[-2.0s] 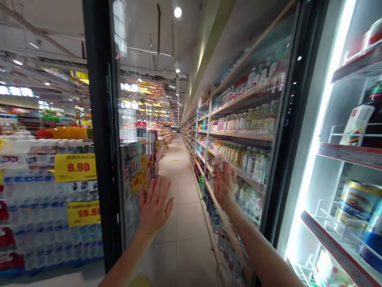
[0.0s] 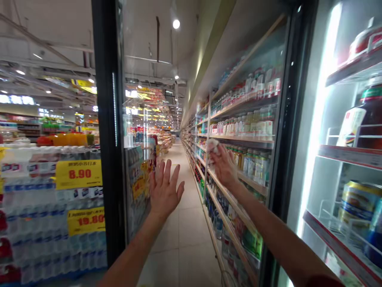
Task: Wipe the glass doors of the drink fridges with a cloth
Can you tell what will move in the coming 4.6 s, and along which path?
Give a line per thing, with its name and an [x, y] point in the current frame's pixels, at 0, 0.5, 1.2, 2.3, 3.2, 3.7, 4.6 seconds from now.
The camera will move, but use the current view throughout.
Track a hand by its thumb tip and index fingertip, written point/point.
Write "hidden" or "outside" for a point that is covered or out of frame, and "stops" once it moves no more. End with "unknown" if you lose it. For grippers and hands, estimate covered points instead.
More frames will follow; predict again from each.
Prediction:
crumpled whitish cloth: [213, 149] [192, 157] hidden [173, 146] [187, 131] [167, 102] [160, 98]
right hand: [218, 162]/[213, 151] [192, 174]/[187, 161] [230, 157]/[235, 145] stops

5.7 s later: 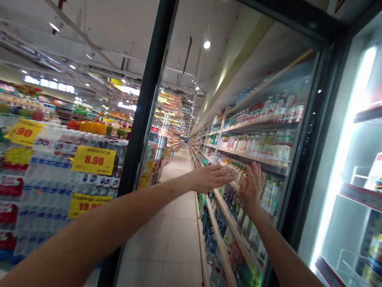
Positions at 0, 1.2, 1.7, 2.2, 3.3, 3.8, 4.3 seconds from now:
crumpled whitish cloth: [227, 174] [188, 115] [193, 163] [207, 182] [214, 130] [227, 160] [237, 178]
left hand: [218, 173]/[234, 167] [191, 141]/[200, 126] [184, 168]/[199, 158] [192, 177]/[210, 172] [213, 151]/[223, 140] [215, 167]/[230, 160] [225, 181]/[238, 173]

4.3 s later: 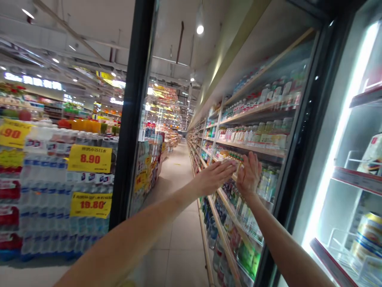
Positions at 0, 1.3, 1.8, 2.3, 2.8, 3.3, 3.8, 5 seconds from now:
crumpled whitish cloth: [233, 168] [190, 190] [204, 144] [209, 137] [214, 112] [214, 113] [244, 124] [271, 176]
left hand: [221, 172]/[234, 164] [177, 194]/[191, 187] [201, 168]/[210, 152] [186, 163]/[186, 144] [195, 133]/[192, 109] [193, 134]/[191, 111] [193, 135]/[191, 111] [190, 173]/[188, 154]
right hand: [241, 169]/[243, 155] [240, 168]/[242, 155] [229, 170]/[233, 154] [206, 153]/[208, 139] [211, 130]/[211, 115] [219, 131]/[217, 116] [244, 140]/[246, 126] [250, 179]/[256, 169]

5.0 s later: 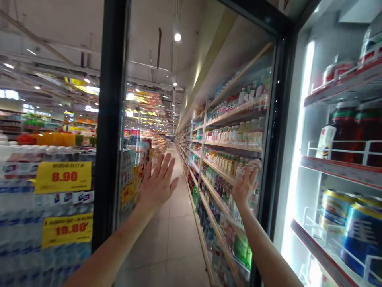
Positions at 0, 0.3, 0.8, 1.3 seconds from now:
crumpled whitish cloth: [251, 171] [207, 177] [198, 188] [207, 184]
left hand: [177, 178]/[174, 159] [176, 180]/[173, 161] [174, 186]/[172, 168] [163, 187]/[159, 169]
right hand: [234, 176]/[239, 166] [206, 191]/[206, 179] [198, 202]/[196, 190] [201, 198]/[202, 185]

